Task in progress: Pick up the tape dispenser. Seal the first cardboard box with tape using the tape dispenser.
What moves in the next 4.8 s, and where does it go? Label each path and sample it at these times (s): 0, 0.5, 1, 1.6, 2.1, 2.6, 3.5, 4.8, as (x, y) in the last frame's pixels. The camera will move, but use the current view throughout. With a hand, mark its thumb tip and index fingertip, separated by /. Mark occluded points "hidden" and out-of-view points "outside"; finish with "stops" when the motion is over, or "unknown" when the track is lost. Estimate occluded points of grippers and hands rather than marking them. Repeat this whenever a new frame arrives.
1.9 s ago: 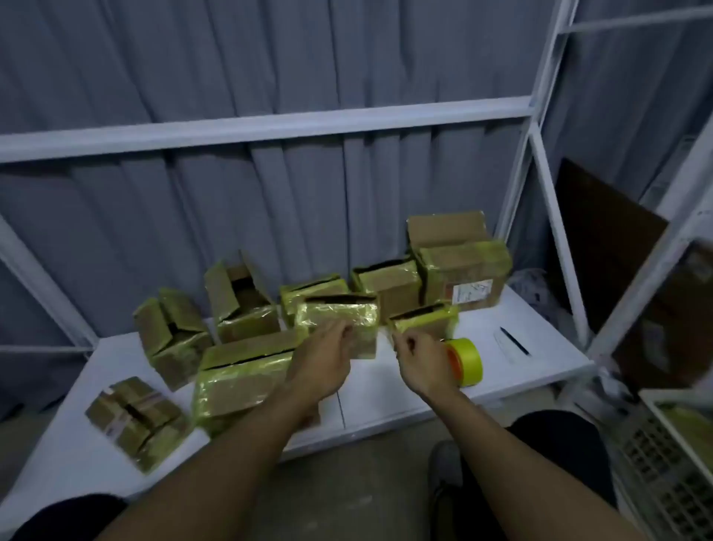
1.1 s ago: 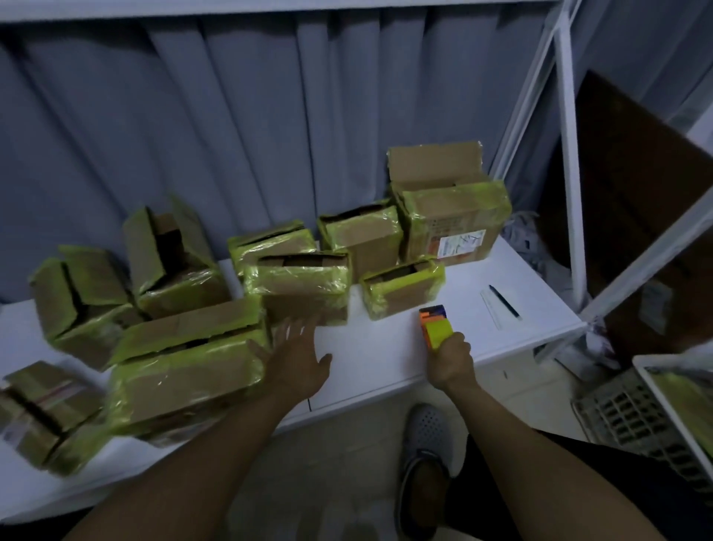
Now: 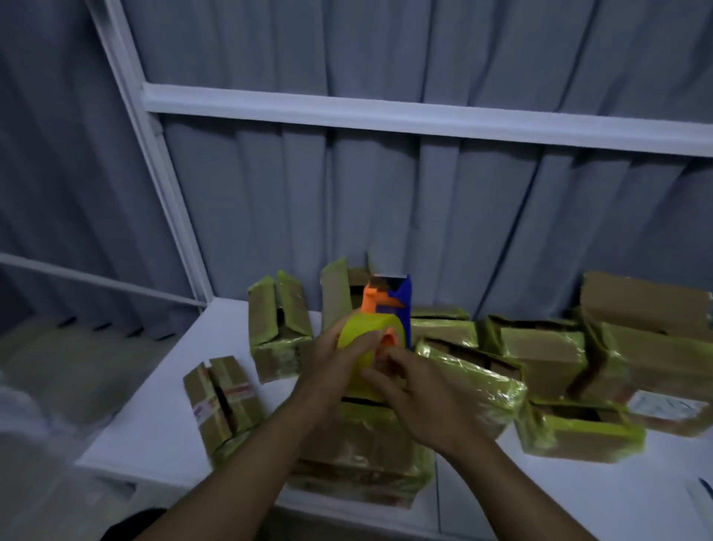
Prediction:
blue and orange tape dispenser with yellow tape: (377, 331) (381, 344) (384, 348) (392, 359) (392, 374) (385, 383) (378, 375) (358, 389)
left hand: (378, 334)/(379, 319) (369, 338)/(374, 328) (376, 336)/(367, 309) (358, 326)/(365, 329) (356, 348)/(354, 339) (340, 350)/(340, 349) (297, 358)/(297, 359) (276, 384)/(274, 386)
right hand: (362, 369)/(373, 379) (427, 306)/(403, 311) (416, 332)/(381, 331) (405, 358)/(391, 362) (403, 382)/(398, 381) (393, 380)/(398, 391) (374, 351)/(401, 380) (344, 375)/(384, 387)

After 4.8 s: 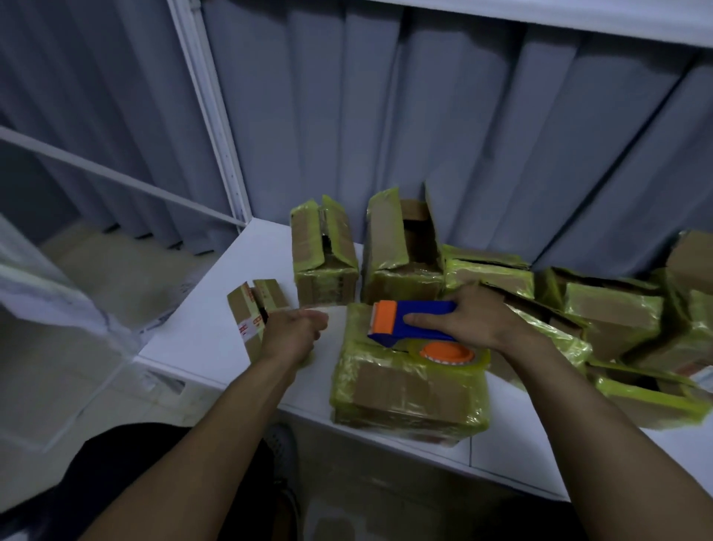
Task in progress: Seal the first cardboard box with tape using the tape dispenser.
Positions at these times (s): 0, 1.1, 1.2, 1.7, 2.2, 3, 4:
blue and orange tape dispenser with yellow tape: (423, 331) (398, 342) (398, 341) (398, 341) (405, 340) (429, 351) (414, 360)
wide cardboard box with yellow tape: (409, 379) (409, 379) (409, 379) (409, 379) (409, 379) (409, 380) (392, 385)
left hand: (326, 314)/(325, 316) (341, 347)/(339, 352) (344, 346)/(342, 349) (343, 328)/(352, 349) (353, 340)/(348, 345) (346, 346)/(344, 348) (380, 413)/(356, 334)
right hand: (405, 314)/(445, 331) (375, 333)/(417, 338) (375, 333)/(417, 338) (393, 328)/(413, 331) (400, 328)/(420, 333) (409, 342)/(445, 349) (393, 341)/(423, 352)

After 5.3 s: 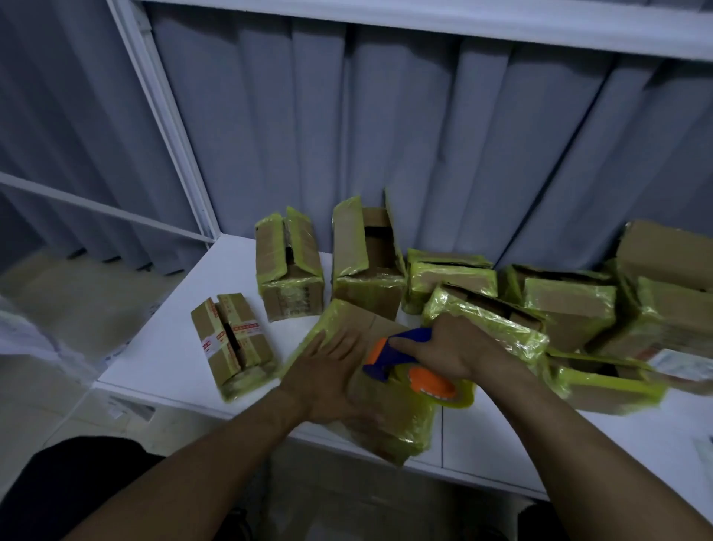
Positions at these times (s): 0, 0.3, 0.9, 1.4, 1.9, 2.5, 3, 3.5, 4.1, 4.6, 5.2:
blue and orange tape dispenser with yellow tape: (414, 364) (417, 362) (444, 376) (451, 389) (446, 413) (465, 446) (486, 470) (470, 497) outside outside (475, 527)
wide cardboard box with yellow tape: (362, 377) (362, 378) (364, 380) (366, 378) (365, 380) (367, 389) (375, 394) (378, 396) (378, 400) (377, 400) (373, 392)
left hand: (377, 416)/(368, 333) (381, 411)/(365, 335) (381, 413)/(363, 334) (377, 410)/(379, 349) (393, 430)/(392, 357) (393, 444)/(390, 361) (415, 445)/(404, 367) (410, 472)/(411, 393) (410, 475)/(407, 391) (413, 470)/(409, 393) (426, 453)/(407, 389)
right hand: (390, 337)/(430, 355) (401, 337)/(432, 357) (435, 350)/(452, 369) (439, 363)/(457, 381) (435, 387)/(454, 414) (466, 418)/(471, 446) (485, 446)/(485, 466) (446, 472)/(479, 506) (482, 523)/outside outside (459, 505)/(478, 532)

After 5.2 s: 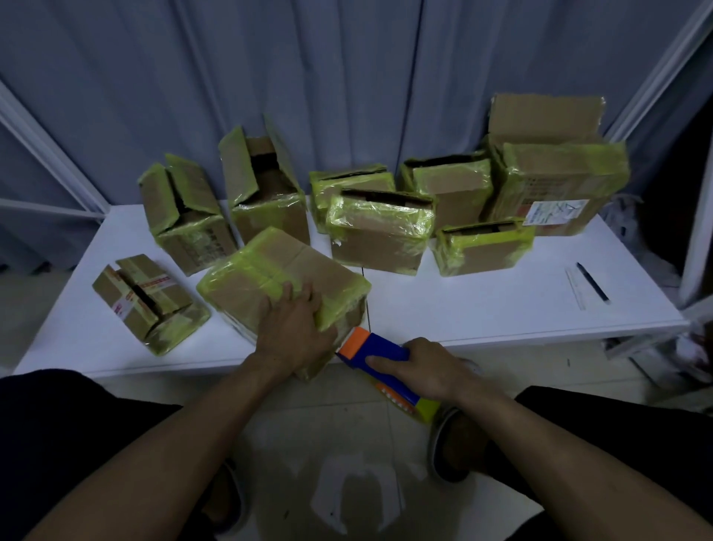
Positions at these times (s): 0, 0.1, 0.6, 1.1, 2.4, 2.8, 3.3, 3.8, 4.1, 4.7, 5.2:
blue and orange tape dispenser with yellow tape: (387, 369) (386, 368) (379, 362) (370, 358) (374, 354) (347, 347) (321, 357) (317, 358) (316, 357) (312, 359) (302, 362)
wide cardboard box with yellow tape: (284, 296) (284, 295) (285, 294) (285, 295) (299, 288) (294, 283) stops
left hand: (338, 329)/(318, 287) (344, 326)/(317, 286) (333, 314)/(317, 288) (319, 310)/(319, 289) (306, 344)/(301, 289) (268, 314)/(273, 308) (263, 341)/(272, 338) (260, 345)/(267, 341) (255, 347)/(269, 340) (242, 327)/(264, 342) (243, 343)/(247, 340)
right hand: (368, 355)/(394, 374) (365, 353)/(392, 372) (362, 344)/(387, 366) (350, 342)/(385, 358) (366, 346)/(386, 359) (344, 345)/(358, 356) (324, 363)/(332, 359) (320, 366)/(327, 361) (319, 362)/(322, 357) (312, 361)/(318, 356) (300, 366)/(314, 366)

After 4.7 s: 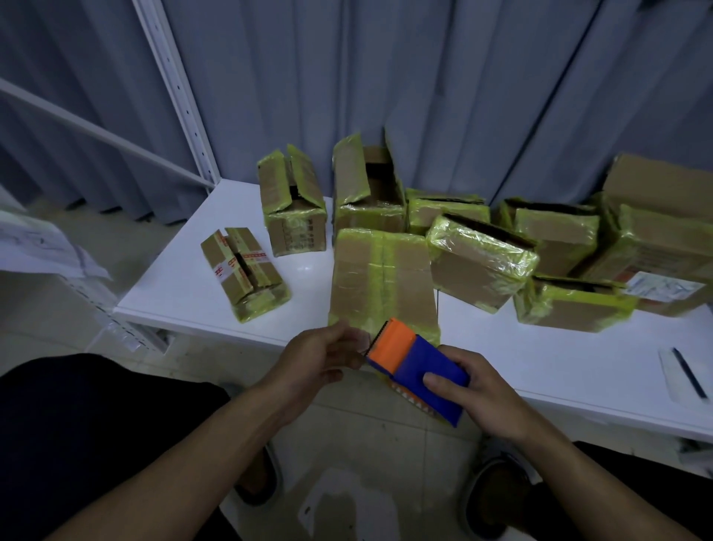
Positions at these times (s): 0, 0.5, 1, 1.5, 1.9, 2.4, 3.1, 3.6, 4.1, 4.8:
blue and orange tape dispenser with yellow tape: (416, 368) (403, 369) (400, 355) (387, 346) (377, 340) (378, 340) (379, 341) (381, 342) (381, 343) (409, 346)
left hand: (353, 319)/(370, 339) (347, 334)/(352, 332) (303, 313)/(303, 314) (292, 311)/(296, 315) (296, 318)/(297, 323) (321, 325)/(326, 327) (323, 329)/(330, 318) (325, 339)/(337, 310) (335, 342)/(338, 325) (337, 337)/(336, 328)
right hand: (424, 371)/(414, 367) (405, 372)/(410, 375) (400, 357)/(418, 366) (372, 350)/(416, 353) (357, 342)/(403, 336) (355, 344)/(400, 328) (357, 345)/(400, 332) (358, 348)/(401, 335) (357, 347)/(401, 336) (388, 354)/(431, 342)

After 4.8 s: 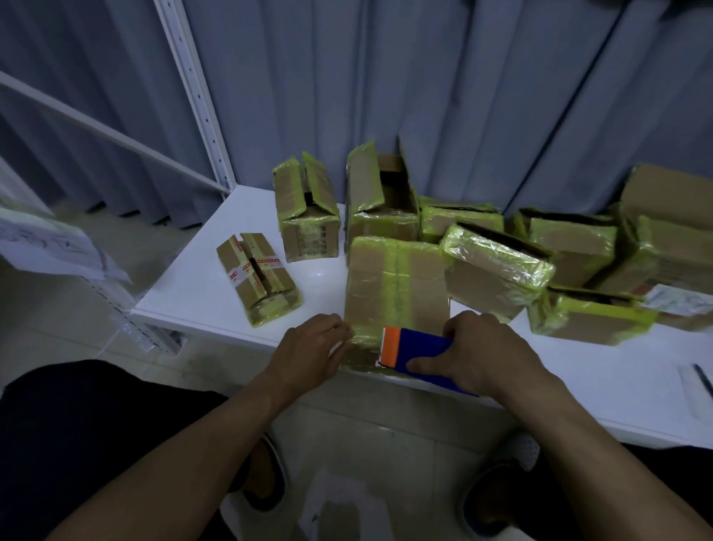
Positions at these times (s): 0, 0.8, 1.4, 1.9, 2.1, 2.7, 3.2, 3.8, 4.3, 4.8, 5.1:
blue and orange tape dispenser with yellow tape: (423, 356) (424, 358) (448, 359) (448, 360) (448, 362) (467, 369) (456, 366) (466, 375) (465, 374) (452, 370) (453, 377)
wide cardboard box with yellow tape: (397, 300) (397, 300) (399, 302) (398, 303) (398, 302) (395, 304) (388, 299) (386, 301) (382, 301) (372, 295) (369, 296)
left hand: (350, 345)/(349, 335) (353, 356)/(370, 335) (359, 348)/(371, 336) (385, 356)/(394, 338) (380, 354)/(390, 338) (376, 351)/(384, 342) (375, 356)/(395, 336) (380, 350)/(391, 342) (371, 345)/(378, 345) (396, 354)/(402, 333) (392, 355)/(394, 339)
right hand: (403, 364)/(445, 352) (401, 365)/(448, 357) (429, 368)/(472, 357) (428, 366)/(470, 358) (429, 367)/(471, 363) (451, 376)/(490, 371) (437, 372)/(483, 371) (451, 379)/(490, 383) (449, 378)/(484, 377) (436, 374)/(468, 373) (438, 381)/(469, 383)

